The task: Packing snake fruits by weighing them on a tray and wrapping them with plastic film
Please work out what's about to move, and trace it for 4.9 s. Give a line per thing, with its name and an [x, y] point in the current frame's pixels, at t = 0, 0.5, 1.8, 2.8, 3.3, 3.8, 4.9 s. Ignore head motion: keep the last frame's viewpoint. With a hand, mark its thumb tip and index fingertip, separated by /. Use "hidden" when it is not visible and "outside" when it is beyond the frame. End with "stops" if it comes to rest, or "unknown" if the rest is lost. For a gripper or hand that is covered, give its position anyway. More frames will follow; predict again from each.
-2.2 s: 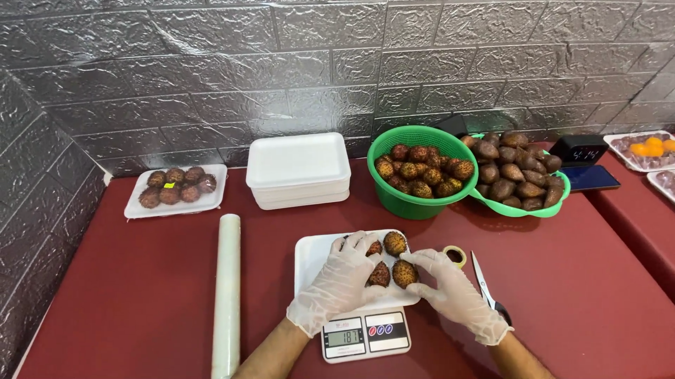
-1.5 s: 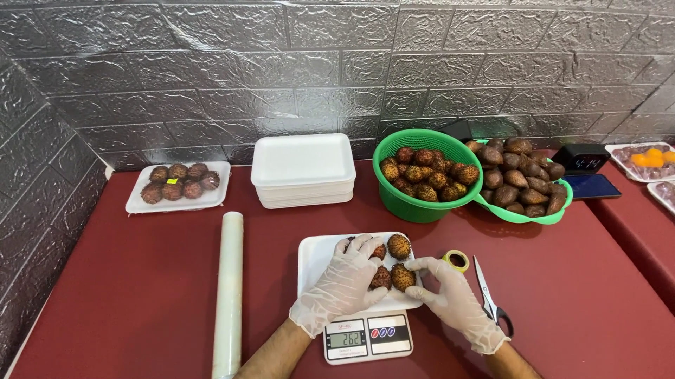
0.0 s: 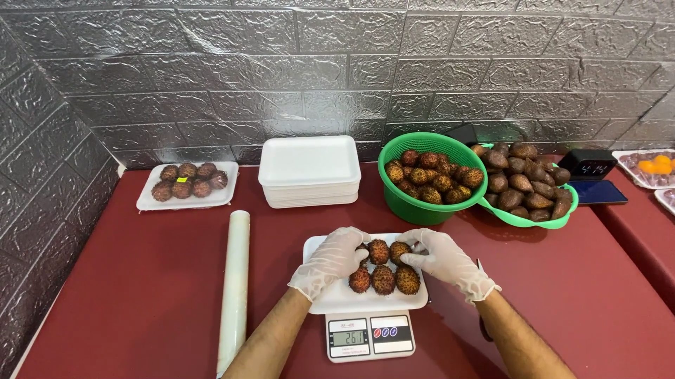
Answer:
left hand: [366, 252]/[368, 239] [369, 246]/[370, 235] [407, 183]/[416, 176] [392, 164]/[405, 154] [390, 159]/[397, 151] [393, 162]/[400, 155] [388, 164]/[402, 156]
right hand: [404, 260]/[399, 239] [407, 250]/[402, 232] [435, 176]/[429, 175] [428, 172]/[432, 170] [411, 170]/[408, 168] [410, 175]/[410, 165] [403, 172]/[403, 167]

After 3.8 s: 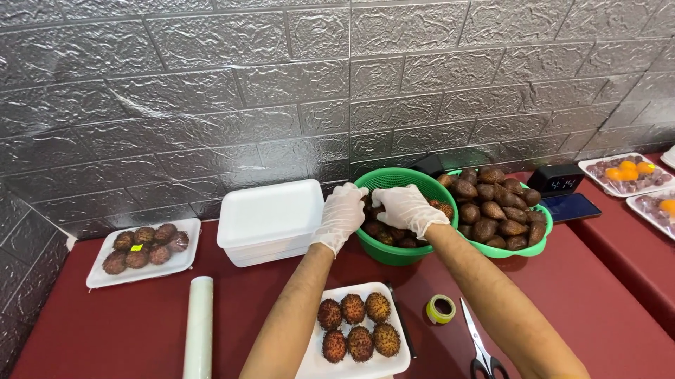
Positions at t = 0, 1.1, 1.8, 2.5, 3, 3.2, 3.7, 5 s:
brown spiky fruit: hidden hidden [371, 215] [305, 304] [305, 318] stops
left hand: [361, 204]/[368, 194] [356, 205]/[370, 196] [373, 224]/[368, 196] [312, 321]/[304, 290] [306, 331]/[301, 304] [311, 333]/[303, 306] [299, 294]/[291, 277] [397, 220]/[400, 211]
right hand: [379, 217]/[378, 205] [369, 218]/[371, 210] [375, 207]/[366, 201] [307, 329]/[304, 290] [309, 339]/[310, 313] [311, 341]/[311, 313] [330, 287]/[321, 271] [436, 220]/[428, 203]

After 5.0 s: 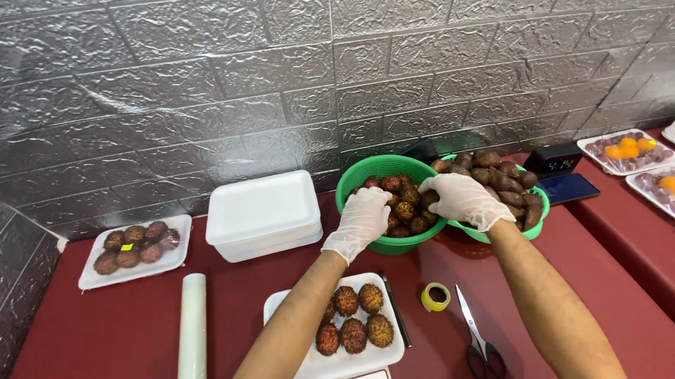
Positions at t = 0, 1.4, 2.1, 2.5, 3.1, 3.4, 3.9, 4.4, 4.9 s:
orange-brown spiky fruit: hidden [386, 184] [352, 231] [304, 323] [301, 346] [295, 353] stops
left hand: [388, 208]/[392, 198] [368, 197]/[376, 177] [346, 231]/[346, 215] [310, 341]/[302, 300] [301, 359]/[295, 327] [282, 357]/[278, 328] [254, 350]/[262, 323] [250, 341]/[261, 318] [281, 309]/[283, 294]
right hand: [428, 207]/[419, 190] [387, 186]/[383, 169] [362, 245]/[354, 216] [313, 342]/[305, 305] [303, 363]/[304, 329] [313, 346]/[313, 322] [358, 308]/[354, 301] [369, 295]/[364, 285] [382, 300]/[373, 283]

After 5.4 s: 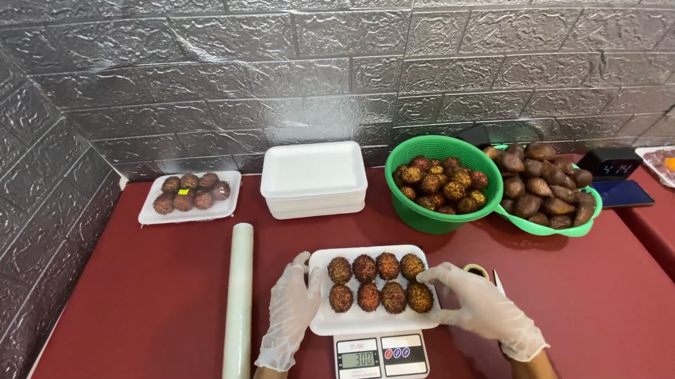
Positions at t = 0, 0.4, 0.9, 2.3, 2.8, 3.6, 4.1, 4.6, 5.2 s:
left hand: [314, 270]/[305, 256] [308, 280]/[306, 257] [325, 272]/[328, 255] [347, 321]/[340, 297] [342, 321]/[338, 292] [342, 319]/[337, 292] [383, 320]/[380, 294] [380, 313]/[389, 296] [363, 314]/[362, 283]
right hand: [430, 317]/[420, 281] [425, 314]/[414, 282] [422, 269]/[413, 242] [365, 277]/[351, 255] [361, 278]/[347, 254] [392, 265]/[377, 242] [419, 319]/[391, 271] [414, 318]/[393, 275] [413, 311]/[396, 260]

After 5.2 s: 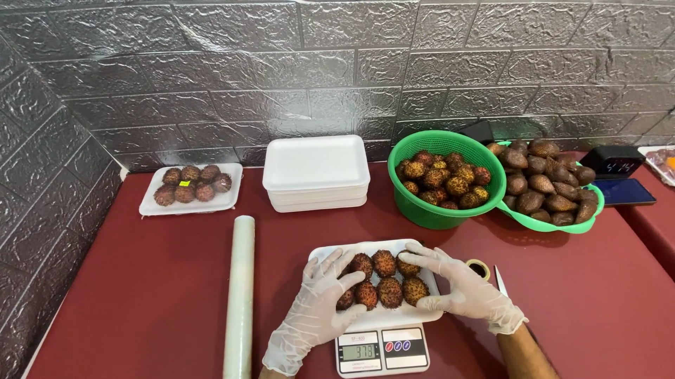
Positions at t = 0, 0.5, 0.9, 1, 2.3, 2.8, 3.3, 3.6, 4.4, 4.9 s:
roll of plastic film: [241, 298] [241, 298] [241, 298] [241, 298] [241, 298] [247, 316] [244, 313] [258, 324] [324, 266] [258, 232]
left hand: [364, 308]/[363, 277] [364, 304]/[364, 279] [347, 297]/[349, 287] [347, 297]/[349, 286] [283, 276]/[283, 254] [253, 285]/[225, 273] [248, 273]/[221, 258] [266, 259]/[252, 235] [308, 200]/[320, 182] [304, 198]/[296, 173]
right hand: [414, 306]/[397, 255] [408, 302]/[398, 247] [389, 297]/[377, 258] [389, 297]/[377, 258] [402, 263]/[395, 238] [436, 246]/[428, 233] [424, 245]/[416, 231] [397, 258]/[383, 238] [366, 302]/[338, 227] [354, 309]/[342, 235]

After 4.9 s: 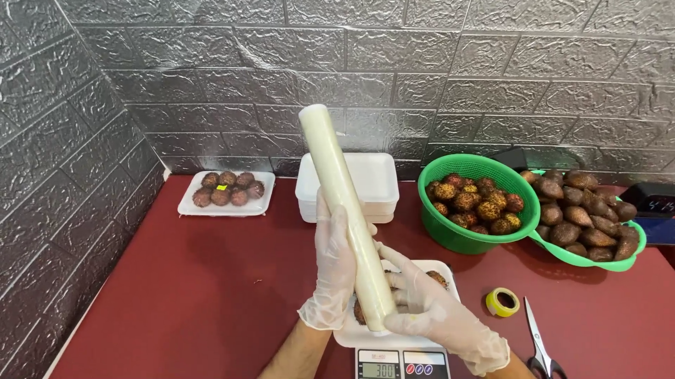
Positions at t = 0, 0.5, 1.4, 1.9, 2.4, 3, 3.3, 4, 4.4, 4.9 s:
roll of plastic film: [347, 219] [353, 220] [370, 226] [376, 230] [379, 233] [382, 236] [389, 241] [404, 250] [414, 255] [419, 260]
left hand: [339, 207]/[332, 183] [346, 213]/[331, 186] [367, 223]/[351, 191] [371, 227]/[357, 193] [373, 229]/[357, 195] [372, 229]/[365, 195] [376, 232]/[375, 197] [381, 238]/[389, 202] [382, 247]/[408, 202] [393, 253]/[402, 210]
right hand: [383, 321]/[372, 247] [386, 312]/[371, 245] [385, 316]/[396, 232] [394, 310]/[400, 229] [406, 297]/[408, 225] [406, 291]/[406, 225] [408, 292]/[421, 212] [417, 295]/[421, 209] [428, 282]/[416, 202] [409, 288]/[435, 205]

